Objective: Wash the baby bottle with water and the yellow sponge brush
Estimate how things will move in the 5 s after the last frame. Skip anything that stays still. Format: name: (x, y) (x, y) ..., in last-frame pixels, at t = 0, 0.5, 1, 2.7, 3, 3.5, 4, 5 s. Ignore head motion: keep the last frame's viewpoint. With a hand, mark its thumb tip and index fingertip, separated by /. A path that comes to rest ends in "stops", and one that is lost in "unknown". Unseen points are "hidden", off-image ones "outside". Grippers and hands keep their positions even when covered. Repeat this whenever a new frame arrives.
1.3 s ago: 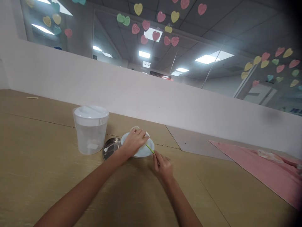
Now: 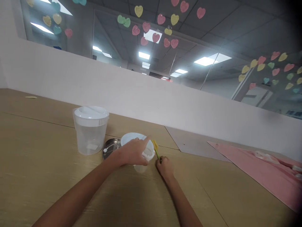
clear baby bottle with white handles: (144, 160) (140, 167) stops
thin wire straw brush: (140, 141) (140, 141) (142, 141) (150, 149) (150, 149) (152, 150) (148, 154) (147, 155)
clear bottle straw with round disc: (109, 148) (109, 148) (109, 148) hidden (110, 148) (124, 131) (137, 142) (138, 146)
left hand: (148, 162)/(152, 138) (141, 174)/(149, 150) (140, 146)/(138, 147) (119, 141)/(119, 145) (118, 139)/(118, 142) (121, 130)/(125, 129) (138, 142)/(140, 142) (140, 144)/(142, 146)
right hand: (160, 159)/(159, 161) (159, 159)/(158, 161) (158, 160)/(158, 163) (163, 149)/(159, 152) (163, 149)/(159, 152) (164, 150)/(159, 153) (154, 167)/(149, 160) (152, 165)/(147, 159)

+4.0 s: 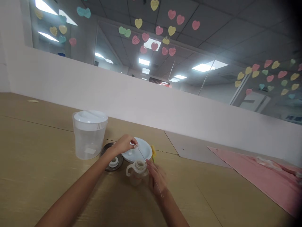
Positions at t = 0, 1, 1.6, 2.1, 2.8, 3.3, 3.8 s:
clear bottle straw with round disc: (134, 146) (135, 150) (137, 150) (142, 155) stops
left hand: (136, 146)/(138, 147) (138, 148)/(139, 150) (138, 149)/(140, 151) (143, 151)/(146, 155) (142, 152)/(145, 155) (143, 151)/(144, 154) (145, 151)/(146, 155)
right hand: (151, 172)/(146, 164) (149, 170)/(144, 163) (148, 169)/(143, 163) (146, 171)/(142, 165) (148, 164)/(146, 158) stops

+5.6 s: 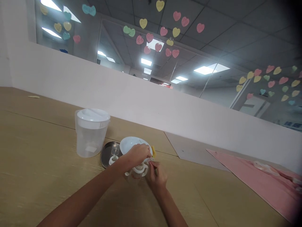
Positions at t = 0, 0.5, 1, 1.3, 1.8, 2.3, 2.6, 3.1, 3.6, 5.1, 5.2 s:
thin wire straw brush: (150, 161) (150, 158) (151, 159) (152, 158) (151, 157) (151, 158) (147, 156) hidden hidden (136, 150) (136, 150)
clear bottle straw with round disc: (146, 160) (144, 153) (144, 153) (145, 150) (143, 149) (134, 148) (137, 149) (145, 146) (146, 149) (139, 165) (139, 165)
left hand: (147, 158)/(146, 162) (144, 151)/(144, 155) (143, 150)/(144, 153) (145, 149)/(144, 152) (141, 147)/(140, 149) (133, 147)/(133, 150) (137, 149)/(138, 151) (148, 143)/(149, 144) (148, 147)/(148, 150) unknown
right hand: (151, 164)/(150, 164) (153, 162)/(153, 164) (156, 165)/(154, 168) (160, 166)/(157, 170) (161, 169)/(158, 171) (159, 163)/(157, 165) (151, 160)/(150, 161) (150, 160)/(149, 162) (150, 160)/(149, 163) (153, 159)/(151, 158) (155, 159)/(152, 158)

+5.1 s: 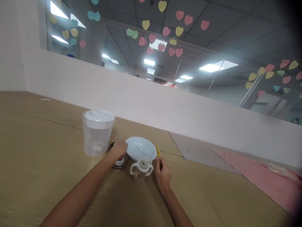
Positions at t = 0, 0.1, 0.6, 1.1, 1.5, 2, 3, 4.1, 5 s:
white bottle collar with nipple: hidden (120, 155) (157, 165) (161, 166) (160, 166) (162, 165) (147, 161) stops
right hand: (157, 159)/(155, 158) (159, 159)/(156, 158) (155, 170)/(163, 157) (155, 167)/(161, 157) (154, 168)/(161, 158) (155, 166)/(162, 157) (147, 166)/(147, 158) (150, 163)/(147, 157) (148, 163)/(147, 157)

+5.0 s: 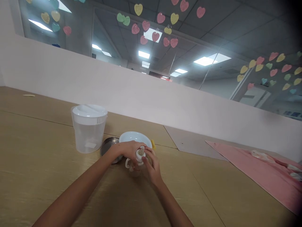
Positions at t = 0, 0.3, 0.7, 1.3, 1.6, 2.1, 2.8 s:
left hand: (137, 168)/(149, 153) (137, 168)/(148, 149) (136, 167)/(147, 145) (137, 164)/(144, 158) (136, 163)/(145, 152) (137, 165)/(145, 154) (138, 163)/(144, 155)
right hand: (143, 156)/(142, 151) (145, 155)/(140, 151) (149, 156)/(145, 157) (142, 167)/(137, 162) stops

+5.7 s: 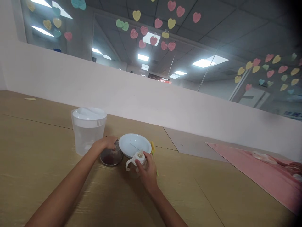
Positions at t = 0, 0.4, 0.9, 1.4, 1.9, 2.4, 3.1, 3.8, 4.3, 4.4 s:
clear dome bottle cap: hidden (114, 147) (141, 149) (141, 154) (140, 153) (141, 154) (141, 155) (143, 156) (135, 138) (135, 141)
right hand: (137, 159)/(141, 152) (137, 159)/(141, 152) (139, 161)/(148, 147) (138, 160)/(144, 147) (137, 159)/(142, 150) (137, 160)/(142, 150) (133, 164)/(142, 152) (134, 163)/(145, 149) stops

